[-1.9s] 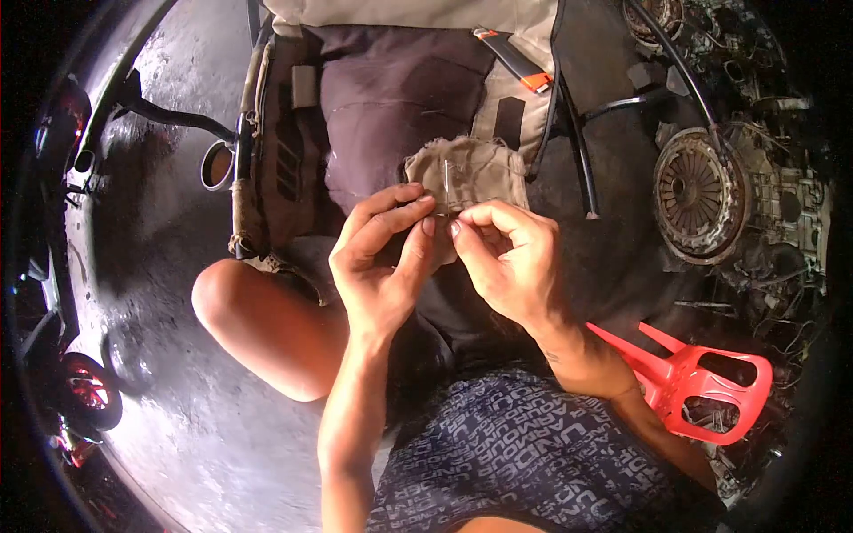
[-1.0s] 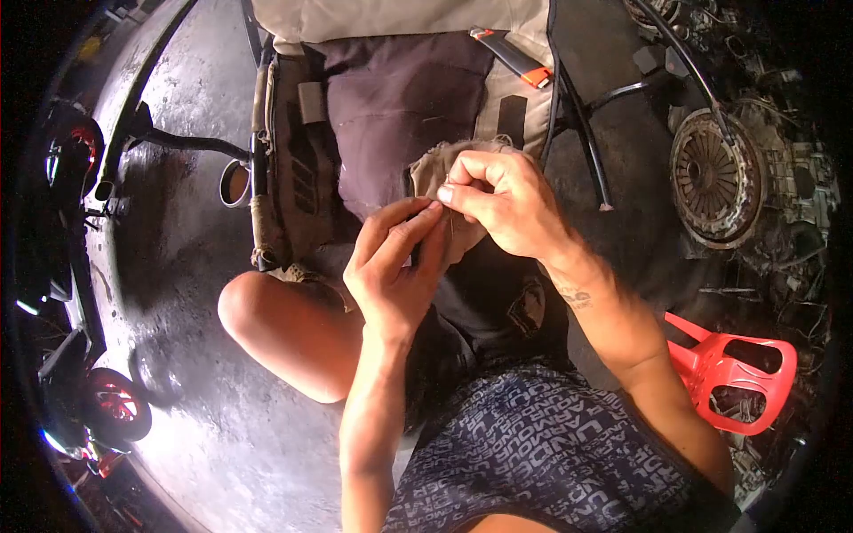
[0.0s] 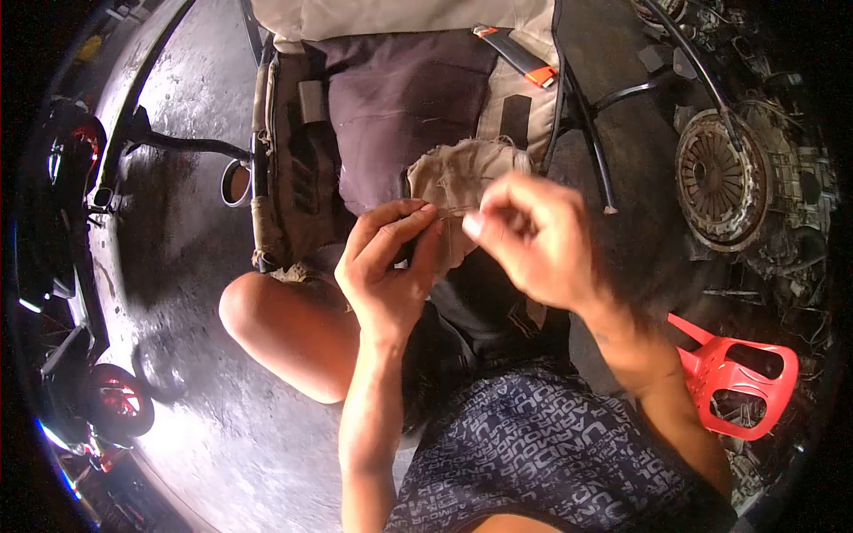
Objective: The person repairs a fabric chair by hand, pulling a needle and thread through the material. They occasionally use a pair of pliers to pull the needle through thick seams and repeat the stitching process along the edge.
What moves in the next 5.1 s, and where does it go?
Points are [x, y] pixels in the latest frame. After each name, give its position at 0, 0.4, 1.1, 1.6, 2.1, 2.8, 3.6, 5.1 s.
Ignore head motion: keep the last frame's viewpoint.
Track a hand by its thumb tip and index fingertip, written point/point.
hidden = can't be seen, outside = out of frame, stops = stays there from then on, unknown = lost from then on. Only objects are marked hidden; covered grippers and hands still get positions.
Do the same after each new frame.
frayed beige fabric flap: [461, 184] [474, 183] [479, 184] [473, 186] [478, 187] [478, 198] [478, 198] [462, 200]
left hand: [434, 230]/[429, 211] [438, 233]/[435, 215] [441, 237]/[436, 221] [430, 235]/[424, 219] [482, 293]/[502, 271] [471, 323]/[477, 315] [438, 317]/[445, 310] [426, 234]/[419, 221]
right hand: [466, 218]/[489, 220] [466, 238]/[479, 239] [468, 250]/[485, 249] [488, 342]/[496, 338] [695, 434]/[690, 437] [719, 281]/[704, 288] [415, 147]/[397, 159] [762, 284]/[757, 257]

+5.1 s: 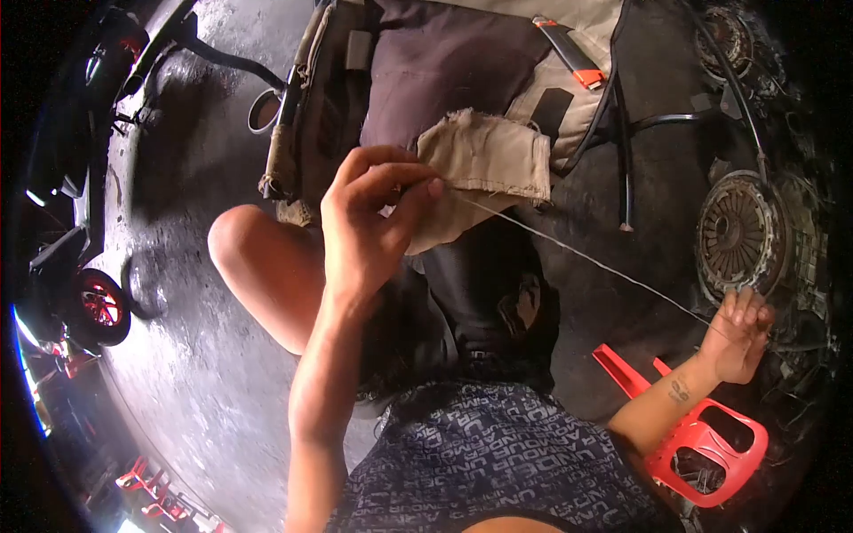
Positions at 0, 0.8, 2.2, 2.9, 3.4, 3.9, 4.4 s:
sewing needle with thread: hidden hidden [551, 267] [485, 230] [457, 214] [457, 202] [456, 199]
left hand: [436, 189]/[431, 175] [438, 161]/[415, 182] [430, 264]/[445, 246] [444, 206]/[453, 177] [435, 188]/[437, 173] stops
right hand: [762, 342]/[762, 312] [753, 309]/[757, 284] [613, 267]/[597, 250] [491, 255]/[484, 253] [465, 226]/[460, 232] [466, 223]/[461, 228] [462, 218]/[457, 224]

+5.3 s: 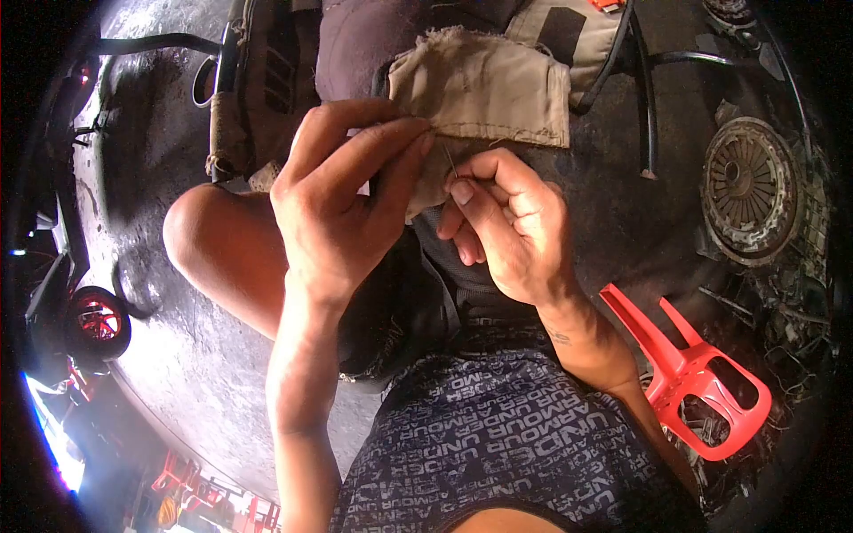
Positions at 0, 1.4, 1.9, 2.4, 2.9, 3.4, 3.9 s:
frayed beige fabric flap: hidden [488, 68] [483, 66] [475, 65] [466, 63] [457, 63] [445, 59]
right hand: [458, 182]/[453, 194] [463, 197]/[453, 192] [463, 193]/[450, 190] [463, 194]/[449, 195] [457, 184]/[443, 184] [445, 171]/[438, 164] [453, 176]/[446, 161]

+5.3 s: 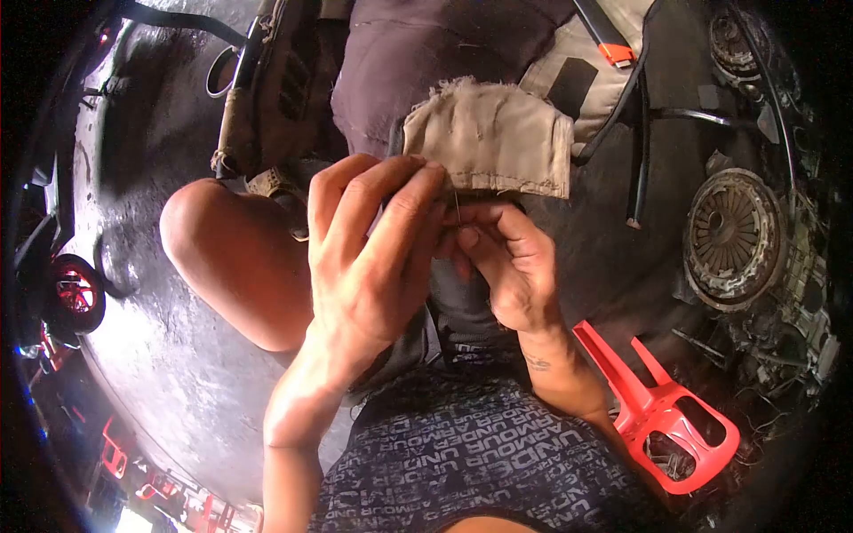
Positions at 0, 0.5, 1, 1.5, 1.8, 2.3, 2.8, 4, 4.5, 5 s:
sewing needle with thread: [457, 207] [456, 208] [457, 215] [458, 226] [458, 219] [459, 223] [463, 221] [449, 203] [448, 166] [454, 163]
frayed beige fabric flap: [486, 140] [490, 151] [491, 159] [496, 143] [501, 139] [497, 147] [501, 152] [487, 144] [495, 141] [498, 150]
orange and black utility knife: [601, 29] [601, 29] [601, 29] [601, 29] [585, 12] [471, 308] [460, 259] [420, 260] [423, 240] [598, 16]
left hand: [426, 209]/[435, 171] [417, 229]/[437, 183] [421, 245]/[436, 196] [425, 205]/[435, 179] [423, 186]/[435, 157] [430, 201]/[444, 162] [422, 206]/[441, 173] [421, 203]/[428, 164] [428, 216]/[434, 171] [429, 207]/[438, 172]
right hand: [465, 225]/[447, 215] [466, 223]/[449, 218] [468, 230]/[450, 224] [593, 171]/[600, 159] [590, 25]/[606, 4] [474, 320]/[481, 285] [450, 266]/[488, 244] [436, 274]/[443, 237] [432, 261]/[446, 229] [611, 28]/[616, 2]

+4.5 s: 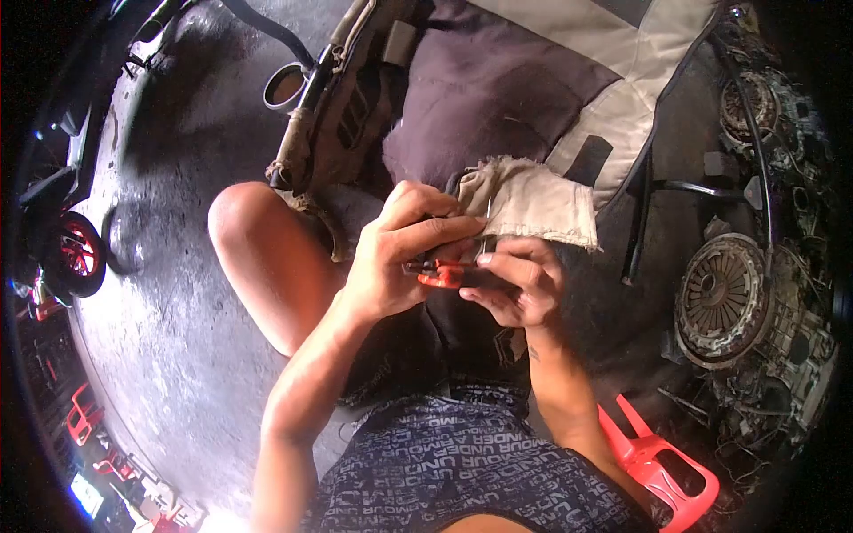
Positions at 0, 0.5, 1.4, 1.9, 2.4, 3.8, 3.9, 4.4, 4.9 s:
sewing needle with thread: [486, 219] [492, 217] [497, 226] [495, 213] [513, 220] hidden hidden [744, 34] hidden
frayed beige fabric flap: [525, 204] [527, 212] [507, 198] [497, 191] [504, 204] [511, 216] [499, 210] [516, 212] [513, 215]
orange and black utility knife: [460, 274] [618, 99] stops
left hand: [463, 257]/[476, 221] [466, 249]/[480, 222] [472, 275]/[487, 237] [480, 281]/[493, 230] [486, 277]/[498, 244] [493, 284]/[498, 263] [487, 283]/[495, 254] [462, 269]/[460, 209] [457, 258]/[457, 203]
right hand: [460, 294]/[480, 268] [628, 111]/[635, 88] [508, 223]/[511, 223] [508, 220]/[506, 214] [526, 216]/[521, 217] [584, 193]/[572, 153] [583, 181]/[567, 147] [751, 60]/[721, 37] unknown

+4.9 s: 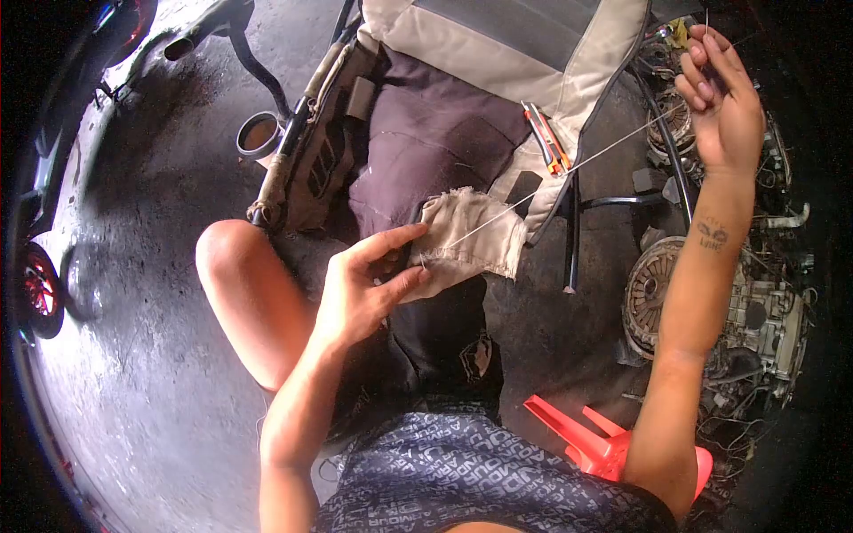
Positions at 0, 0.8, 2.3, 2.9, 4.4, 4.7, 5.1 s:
sewing needle with thread: [706, 20] [678, 31] [450, 238] [450, 235] [449, 230] [452, 238] [449, 238]
frayed beige fabric flap: [469, 237] [471, 231] [448, 228] [447, 239] stops
left hand: [427, 276]/[423, 232] [415, 273]/[429, 232] [426, 254]/[431, 240] [431, 247]/[432, 243] [432, 248]/[434, 240] [428, 254]/[433, 239] [430, 255]/[433, 238]
right hand: [714, 46]/[691, 30] [687, 46]/[671, 35] [481, 235]/[470, 229] [470, 223]/[461, 222] [470, 227]/[459, 221] stops

